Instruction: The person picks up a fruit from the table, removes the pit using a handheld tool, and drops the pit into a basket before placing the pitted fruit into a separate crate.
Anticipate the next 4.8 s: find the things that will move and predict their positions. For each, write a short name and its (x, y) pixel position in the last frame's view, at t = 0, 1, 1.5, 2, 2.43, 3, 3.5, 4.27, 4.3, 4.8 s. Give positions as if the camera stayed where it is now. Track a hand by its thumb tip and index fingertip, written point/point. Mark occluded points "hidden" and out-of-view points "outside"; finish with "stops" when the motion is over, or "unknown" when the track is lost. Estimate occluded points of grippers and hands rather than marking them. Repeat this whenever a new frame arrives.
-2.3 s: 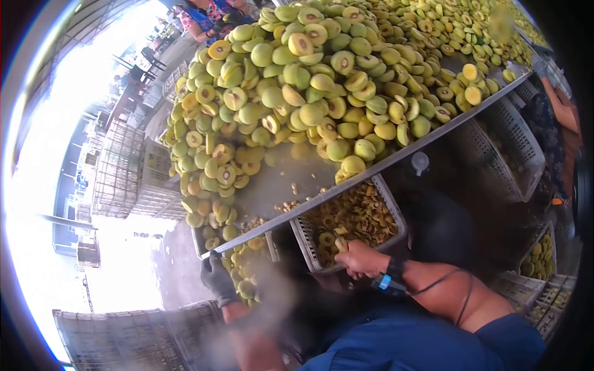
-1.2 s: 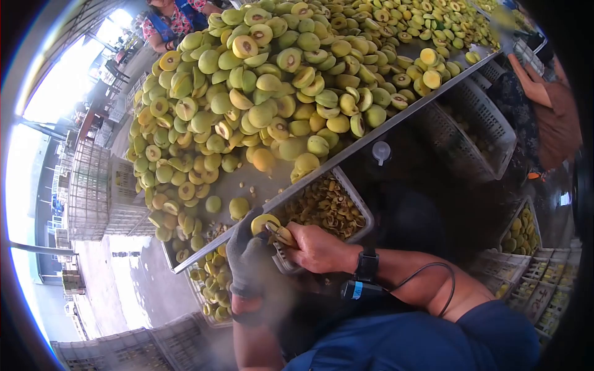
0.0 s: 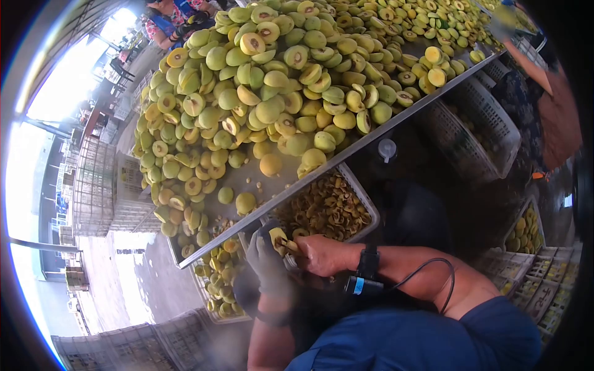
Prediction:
wooden-handled pitting tool: (289, 246) (292, 245) (290, 266) (301, 237) (293, 232) (294, 244) (294, 248) (290, 269) (290, 271) (305, 234)
yellow-green peach half: (278, 237) (283, 233) (288, 249) hidden hidden hidden hidden hidden hidden hidden
yellow-green peach half: (246, 203) (246, 203) (246, 203) (246, 203) (237, 206) (276, 234) (281, 235) (269, 245) (260, 247) hidden
left hand: (279, 236)/(272, 225) (265, 223)/(276, 219) (273, 238)/(283, 235) (195, 230)/(188, 228) (238, 202)/(240, 192) (284, 234)/(270, 221) (266, 223)/(274, 220) (247, 237)/(250, 232) (240, 238)/(241, 233) (174, 261)/(175, 263)
right hand: (291, 261)/(296, 253) (299, 264)/(290, 260) (293, 284)/(306, 283) (299, 254)/(305, 258) (290, 246)/(292, 246) (293, 261)/(291, 258) (295, 265)/(298, 267) (294, 288)/(302, 285) (295, 289)/(303, 286) (302, 249)/(312, 255)

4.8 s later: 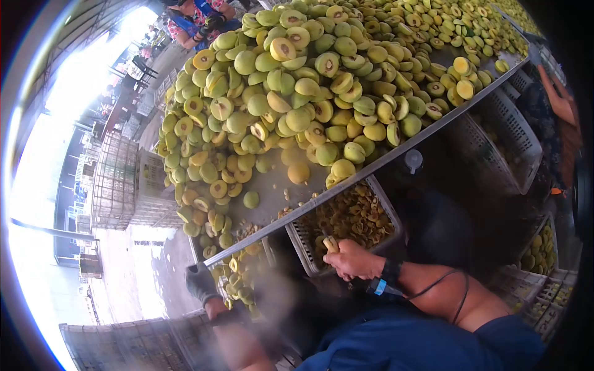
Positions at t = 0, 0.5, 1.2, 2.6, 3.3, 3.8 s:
wooden-handled pitting tool: (330, 244) (320, 244) (315, 252) (320, 273) (333, 238) (330, 225)
small green peach half: (251, 199) (255, 205) (299, 244) (309, 252) hidden hidden
orange-yellow peach half: (299, 173) (299, 173) (299, 173) (299, 173) (299, 173) (292, 203)
left hand: (195, 262)/(196, 264) (260, 205)/(260, 193) (301, 239)/(303, 231) (299, 244)/(311, 239) (237, 209)/(226, 201) (283, 199)/(291, 186)
right hand: (326, 259)/(335, 265) (318, 256)/(321, 256) (316, 269)/(313, 265) (320, 291)/(330, 289) (329, 252)/(333, 259) (324, 239)/(325, 237)

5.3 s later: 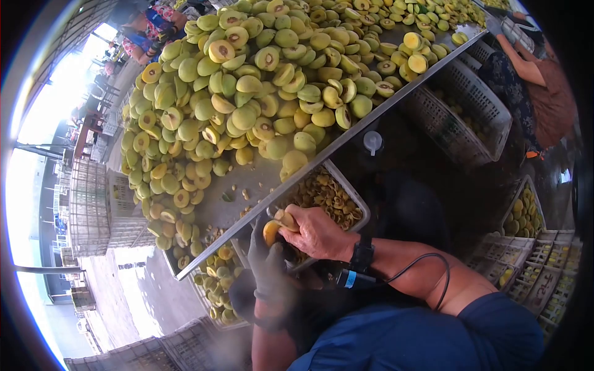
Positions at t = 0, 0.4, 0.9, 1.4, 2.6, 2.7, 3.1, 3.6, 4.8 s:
wooden-handled pitting tool: (285, 219) (288, 231) (284, 239) (283, 264) (287, 250) (284, 244) (287, 247) (287, 268) hidden
orange-yellow peach half: (272, 232) (268, 228) (272, 233) (276, 246) (259, 236) (264, 237) (277, 236) (277, 251) hidden
left hand: (277, 242)/(265, 216) (269, 234)/(259, 213) (267, 243)/(265, 220) (251, 240)/(264, 233) (248, 231)/(250, 221) (252, 231)/(254, 221) (258, 228)/(269, 220) (254, 238)/(277, 237) (86, 281)/(74, 244)
right hand: (282, 231)/(290, 223) (293, 243)/(296, 234) (291, 259)/(287, 251) (288, 283)/(294, 284) (287, 264)/(288, 260) (285, 257)/(288, 251) (289, 262)/(287, 258) (290, 285)/(301, 285) outside

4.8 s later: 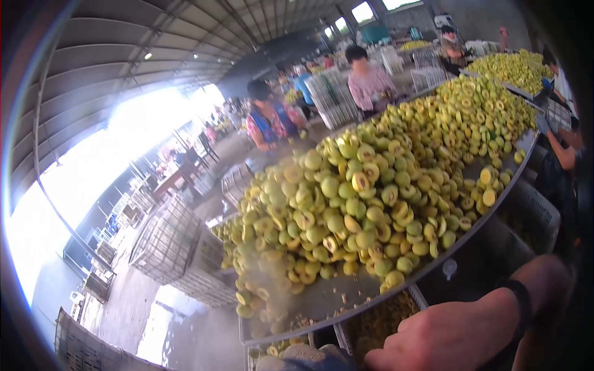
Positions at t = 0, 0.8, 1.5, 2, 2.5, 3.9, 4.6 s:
wooden-handled pitting tool: hidden (398, 321) (364, 327) (358, 330) (354, 338) (365, 330) (375, 300)
left hand: (296, 307)/(276, 281) (284, 351)/(272, 322) (283, 359)/(280, 352) (300, 345)/(296, 339) (300, 352)/(298, 352) (305, 284)/(298, 279) (356, 305)/(357, 296)
right hand: outside (397, 329)/(397, 314) (365, 334)/(373, 328) (358, 338)/(366, 332) (355, 344)/(361, 339) (368, 336)/(373, 330) (366, 311)/(366, 308)

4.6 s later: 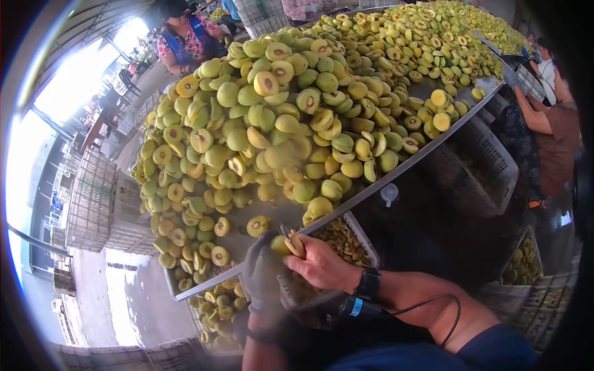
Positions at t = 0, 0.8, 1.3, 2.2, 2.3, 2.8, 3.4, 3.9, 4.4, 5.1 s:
wooden-handled pitting tool: (293, 243) (289, 260) (291, 262) (287, 288) (286, 290) (314, 276) (313, 281) (294, 274) (296, 245) (294, 272)
yellow-green peach half: (279, 246) (273, 254) (275, 256) (277, 271) (275, 269) (196, 308) hidden hidden hidden hidden
yellow-green peach half: (258, 225) (258, 225) (258, 225) (258, 225) (258, 225) (258, 225) (258, 225) (258, 226) (278, 253) (276, 264)
left hand: (270, 250)/(270, 237) (265, 250)/(260, 242) (258, 242)/(273, 246) (275, 262)/(275, 250) (266, 260)/(271, 252) (183, 304)/(189, 297) (201, 306)/(197, 304) (254, 229)/(247, 216) (276, 266)/(270, 246) (278, 273)/(268, 259)
right hand: (284, 260)/(283, 254) (290, 273)/(295, 264) (296, 273)/(304, 266) (287, 307)/(300, 306) (287, 308)/(300, 307) (318, 287)/(325, 278) (315, 292)/(323, 281) (295, 285)/(303, 275) (291, 260)/(297, 251) (297, 289)/(299, 281)

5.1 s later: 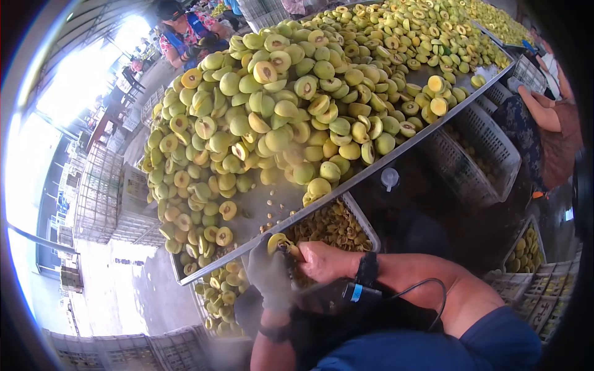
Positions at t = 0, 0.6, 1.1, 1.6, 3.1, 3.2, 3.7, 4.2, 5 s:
wooden-handled pitting tool: (292, 249) (289, 250) (290, 255) (287, 271) (300, 253) (303, 252) (286, 249) (286, 251) (284, 273)
yellow-green peach half: (224, 237) (224, 237) (224, 237) (224, 237) (228, 234) (227, 234) (271, 241) (274, 245) (253, 259)
left hand: (278, 251)/(267, 237) (274, 256)/(266, 241) (273, 250)/(266, 238) (263, 246)/(277, 242) (225, 236)/(219, 226) (229, 237)/(223, 227) (268, 249)/(263, 227) (271, 253)/(265, 232) (236, 249)/(248, 246)
right hand: (295, 267)/(298, 259) (296, 264)/(301, 253) (293, 273)/(296, 278) (290, 291)/(303, 291) (309, 264)/(317, 260) (307, 263)/(314, 259) (288, 262)/(295, 252) (292, 267)/(297, 259) (289, 290)/(300, 290)

